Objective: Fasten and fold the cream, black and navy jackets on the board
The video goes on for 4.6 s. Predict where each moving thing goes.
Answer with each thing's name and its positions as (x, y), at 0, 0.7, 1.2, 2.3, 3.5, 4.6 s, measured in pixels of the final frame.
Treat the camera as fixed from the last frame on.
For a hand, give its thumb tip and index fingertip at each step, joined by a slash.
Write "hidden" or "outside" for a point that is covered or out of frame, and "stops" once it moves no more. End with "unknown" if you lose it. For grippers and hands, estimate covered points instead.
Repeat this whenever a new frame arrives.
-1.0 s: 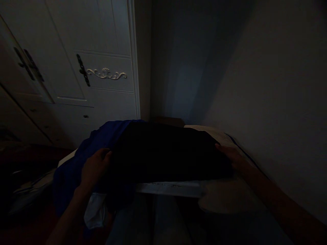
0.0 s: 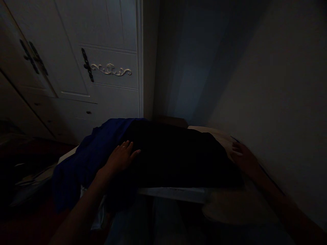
left hand: (139, 151)/(133, 143) (156, 132)/(150, 127) (157, 133)/(150, 127) (130, 124)/(136, 123) unknown
right hand: (229, 151)/(230, 143) (179, 135)/(179, 135) (179, 135)/(180, 134) (210, 134)/(203, 132) (171, 176)/(163, 183) unknown

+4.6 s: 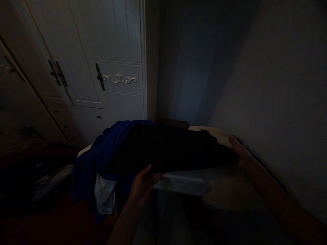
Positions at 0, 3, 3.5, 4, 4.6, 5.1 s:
black jacket: (170, 150) (235, 164) (235, 161) (231, 162) (234, 169) (211, 145)
left hand: (151, 168)/(151, 165) (195, 127)/(193, 129) (217, 163)/(215, 163) (227, 189)/(220, 185) (222, 193)/(216, 191) (215, 163)/(211, 171)

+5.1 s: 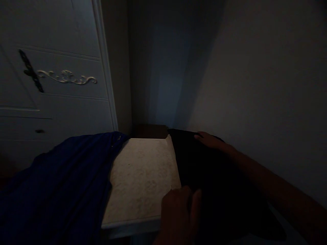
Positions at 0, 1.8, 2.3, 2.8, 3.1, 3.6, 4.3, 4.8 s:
navy jacket with white panels: (61, 185) (61, 185) (61, 185) (61, 185) (61, 185) (52, 210) (54, 207) (54, 206)
left hand: (199, 195)/(195, 202) (207, 199)/(201, 177) (57, 197)/(39, 192) (51, 201)/(28, 197) (45, 204)/(29, 198) (42, 206)/(29, 200) stops

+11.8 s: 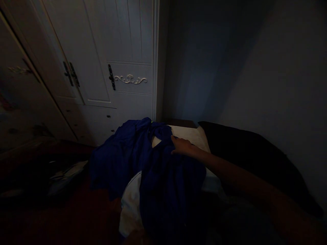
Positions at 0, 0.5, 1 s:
navy jacket with white panels: (156, 174) (164, 165) (169, 156)
right hand: (173, 154)/(171, 139) (188, 121)/(188, 118) (191, 109)/(192, 109)

